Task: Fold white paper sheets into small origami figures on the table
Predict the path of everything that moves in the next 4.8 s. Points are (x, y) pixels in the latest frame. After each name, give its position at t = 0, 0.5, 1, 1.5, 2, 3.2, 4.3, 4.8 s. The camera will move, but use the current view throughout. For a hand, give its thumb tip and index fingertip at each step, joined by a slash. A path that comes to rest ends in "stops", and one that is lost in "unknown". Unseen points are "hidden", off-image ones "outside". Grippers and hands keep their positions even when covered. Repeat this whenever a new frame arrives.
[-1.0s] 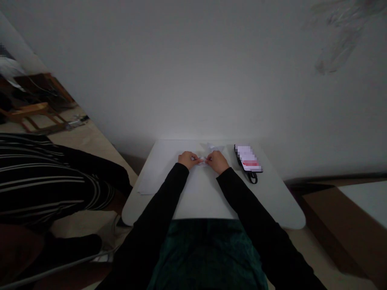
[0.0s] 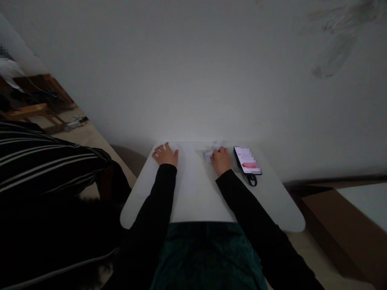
white paper sheet: (175, 168) (175, 168) (175, 168) (175, 168) (175, 168) (172, 167) (174, 165) (186, 150)
left hand: (178, 150)/(168, 144) (172, 156)/(154, 150) (170, 157)/(156, 147) (170, 157)/(158, 150) (169, 157)/(158, 150) (170, 157)/(161, 151) (158, 152)/(154, 146) (165, 142)/(164, 143)
right hand: (213, 157)/(213, 155) (189, 171)/(194, 163) (189, 172)/(194, 163) (189, 172)/(194, 163) (190, 172)/(194, 163) (190, 172)/(193, 163) (190, 172)/(194, 164) (203, 152)/(204, 150)

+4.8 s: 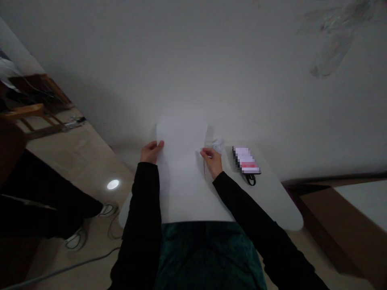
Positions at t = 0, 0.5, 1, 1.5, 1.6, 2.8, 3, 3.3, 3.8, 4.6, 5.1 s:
white paper sheet: (182, 150) (185, 148) (192, 157) (193, 156) (193, 156) (194, 161) (192, 161) (193, 163) (191, 161) (206, 164) (209, 163)
left hand: (162, 142)/(162, 143) (163, 138)/(160, 139) (161, 140)/(158, 136) (162, 141)/(161, 149) (161, 140)/(163, 148) (161, 141)/(159, 146) (162, 142)/(158, 147) (163, 141)/(158, 146) (165, 141)/(160, 146) (188, 160)/(181, 156) (196, 166)/(197, 164)
right hand: (201, 151)/(202, 149) (205, 150)/(205, 150) (211, 157)/(211, 155) (213, 154)/(213, 152) (213, 153)/(213, 152) (216, 159)/(214, 145) (217, 153)/(212, 154) (215, 162)/(211, 160) (219, 161)/(218, 162) (222, 148)/(221, 149) (225, 146)/(227, 150)

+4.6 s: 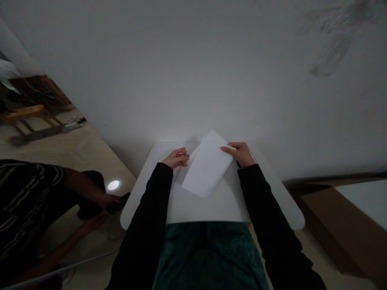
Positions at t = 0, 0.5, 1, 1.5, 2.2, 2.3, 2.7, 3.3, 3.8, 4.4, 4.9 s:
white paper sheet: (207, 164) (210, 163) (211, 142) (206, 146) (206, 144) (207, 144) (209, 145) (209, 143) (210, 144) (209, 147) (211, 142)
left hand: (190, 160)/(183, 157) (198, 167)/(199, 164) (189, 146)/(185, 145) (184, 142)/(179, 142) (182, 140)/(178, 138) (182, 141)/(179, 141) (184, 141)/(182, 143) (183, 140)/(182, 142) (184, 141)/(183, 144) (202, 132)/(202, 138) (197, 136)/(201, 139)
right hand: (223, 148)/(223, 149) (227, 146)/(229, 150) (233, 141)/(234, 144) (226, 146)/(230, 149) (228, 143)/(229, 145) (228, 142)/(229, 143) (230, 141)/(232, 143) (230, 141)/(233, 142) (231, 140)/(236, 134) (228, 126)/(232, 117) (217, 138)/(219, 134)

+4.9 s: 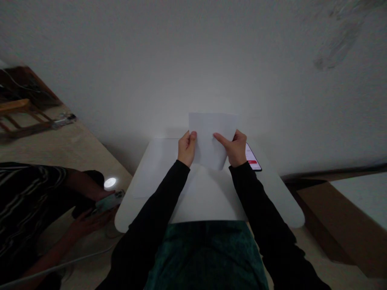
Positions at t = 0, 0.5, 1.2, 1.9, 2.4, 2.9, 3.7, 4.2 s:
white paper sheet: (211, 139) (210, 139) (210, 141) (206, 141) (206, 144) (207, 144) (206, 146) (201, 140)
left hand: (196, 133)/(200, 136) (194, 135)/(197, 132) (196, 139)/(196, 136) (196, 141)/(193, 138) (194, 142)/(190, 138) (195, 142)/(191, 137) (194, 142)/(190, 138) (188, 139)/(182, 134)
right hand: (217, 135)/(219, 131) (212, 139)/(216, 134) (208, 143)/(213, 139) (204, 146)/(209, 143) (215, 141)/(215, 138) (222, 139)/(223, 134) (228, 134)/(229, 132) (212, 142)/(211, 145)

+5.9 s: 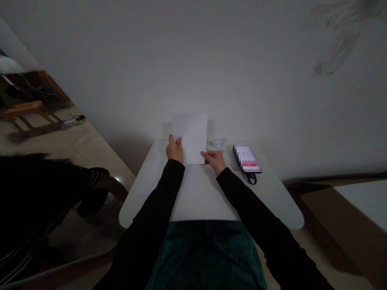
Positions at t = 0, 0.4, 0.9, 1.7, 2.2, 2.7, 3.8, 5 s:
white paper sheet: (190, 139) (185, 136) (183, 135) (194, 122) (195, 148) stops
left hand: (180, 138)/(174, 135) (175, 137)/(172, 135) (172, 136)/(167, 134) (182, 138)/(169, 130) (195, 152)/(200, 151) stops
right hand: (201, 152)/(203, 158) (199, 154)/(201, 159) (197, 156)/(198, 160) (211, 147)/(208, 146) (203, 153)/(198, 149) (205, 151)/(201, 150) (202, 153)/(201, 153) (202, 152)/(198, 152)

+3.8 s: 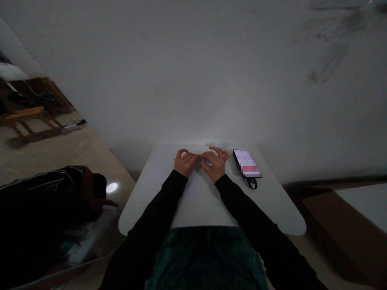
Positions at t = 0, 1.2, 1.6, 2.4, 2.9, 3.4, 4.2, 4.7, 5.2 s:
white paper sheet: (199, 155) (198, 154) (198, 152) (215, 144) (203, 142) (202, 143) (196, 148) (194, 142) (189, 148)
left hand: (197, 157)/(201, 158) (197, 157)/(199, 156) (193, 156)/(193, 156) (169, 147)/(169, 146) (188, 152)/(187, 150) (188, 151)/(186, 152) (185, 147)/(183, 148) stops
right hand: (203, 158)/(202, 157) (203, 157)/(199, 157) (207, 154)/(202, 156) (233, 141)/(229, 141) (222, 143)/(222, 142) (219, 146)/(219, 145) (192, 171)/(191, 160) (212, 148)/(206, 148) unknown

